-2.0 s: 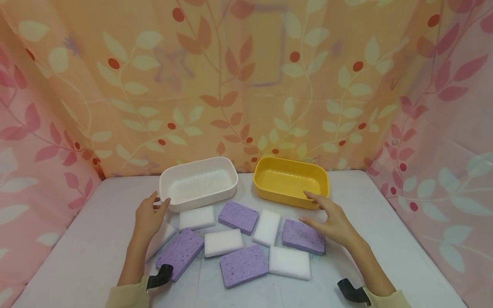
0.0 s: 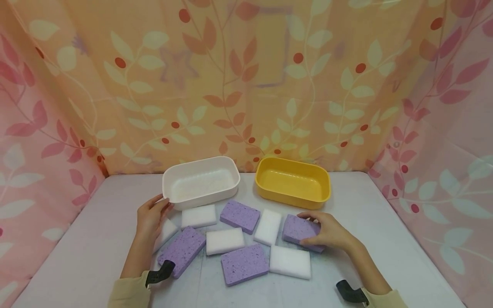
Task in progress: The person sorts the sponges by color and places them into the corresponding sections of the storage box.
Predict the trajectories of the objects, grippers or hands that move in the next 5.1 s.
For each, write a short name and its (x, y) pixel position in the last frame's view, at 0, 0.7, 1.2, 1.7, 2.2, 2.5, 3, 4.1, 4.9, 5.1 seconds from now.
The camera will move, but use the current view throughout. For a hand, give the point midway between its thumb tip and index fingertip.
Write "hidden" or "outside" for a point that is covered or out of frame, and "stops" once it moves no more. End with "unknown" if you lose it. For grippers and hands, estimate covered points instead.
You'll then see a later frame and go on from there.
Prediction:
purple sponge: (303, 233) (300, 224) (295, 218) (287, 211) (277, 203) (270, 199) (262, 193) (240, 182) (230, 176) (227, 175)
right hand: (299, 231) (296, 223) (291, 216) (282, 210) (273, 202) (267, 197) (258, 190) (237, 180) (227, 174) (225, 172)

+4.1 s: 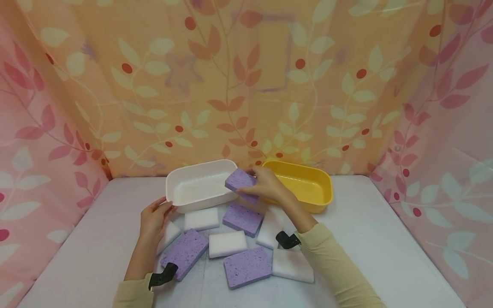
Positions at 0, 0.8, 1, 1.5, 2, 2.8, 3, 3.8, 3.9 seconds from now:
purple sponge: (243, 185) (233, 179) (230, 178) (225, 175) (221, 174) (221, 175) (220, 176) (221, 184) (221, 184)
right hand: (240, 183) (229, 177) (228, 175) (223, 172) (220, 170) stops

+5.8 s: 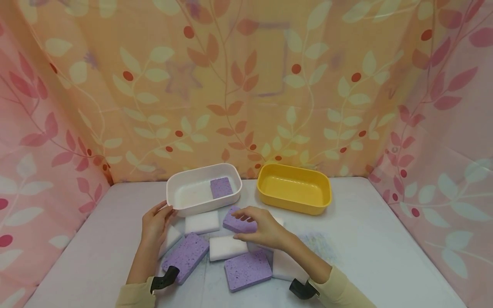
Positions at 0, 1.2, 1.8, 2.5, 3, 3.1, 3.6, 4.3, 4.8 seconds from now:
purple sponge: (248, 270) (248, 270) (248, 270) (247, 274) (246, 270) (245, 269) (242, 261) (234, 243) (228, 232)
right hand: (232, 228) (247, 268) (249, 273) (249, 274) (248, 270) (248, 269) (244, 262) (235, 245) (228, 235)

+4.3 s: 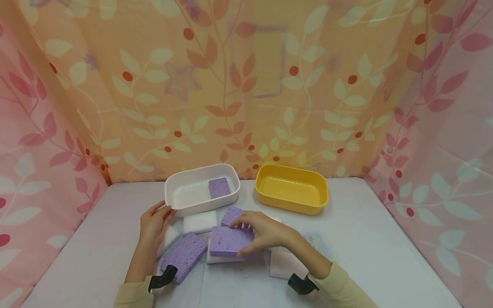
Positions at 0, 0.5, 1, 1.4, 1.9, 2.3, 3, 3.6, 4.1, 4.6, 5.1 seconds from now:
purple sponge: (232, 242) (226, 232) (218, 222) (212, 212) (207, 201) (204, 194) (196, 186) (191, 184) (188, 186) (187, 191) (189, 195)
right hand: (233, 244) (226, 234) (219, 223) (214, 214) (208, 203) (205, 195) (196, 188) (192, 186) (188, 191) stops

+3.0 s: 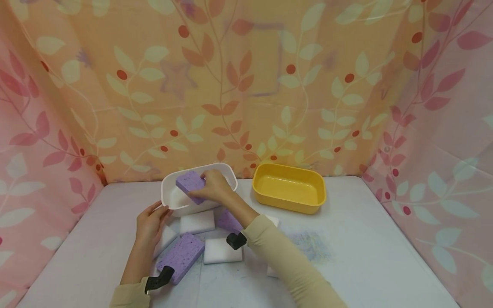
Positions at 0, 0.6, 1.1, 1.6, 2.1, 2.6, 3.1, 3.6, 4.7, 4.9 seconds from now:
purple sponge: (193, 186) (187, 184) (185, 186) (184, 191) (186, 195) stops
right hand: (193, 188) (188, 186) (185, 191) (184, 193) (183, 190) (185, 191) (194, 193) (205, 198) (229, 205) (229, 207)

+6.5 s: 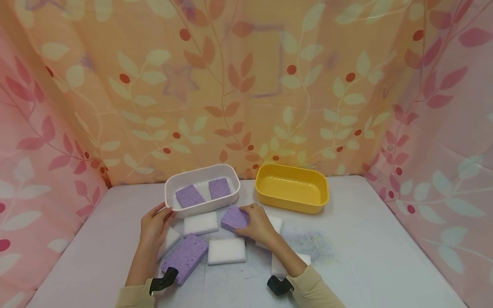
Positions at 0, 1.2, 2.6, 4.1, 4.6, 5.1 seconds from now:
purple sponge: (237, 220) (236, 214) (224, 192) (215, 177) stops
right hand: (236, 222) (236, 216) (224, 194) (215, 177) (215, 179) (214, 181)

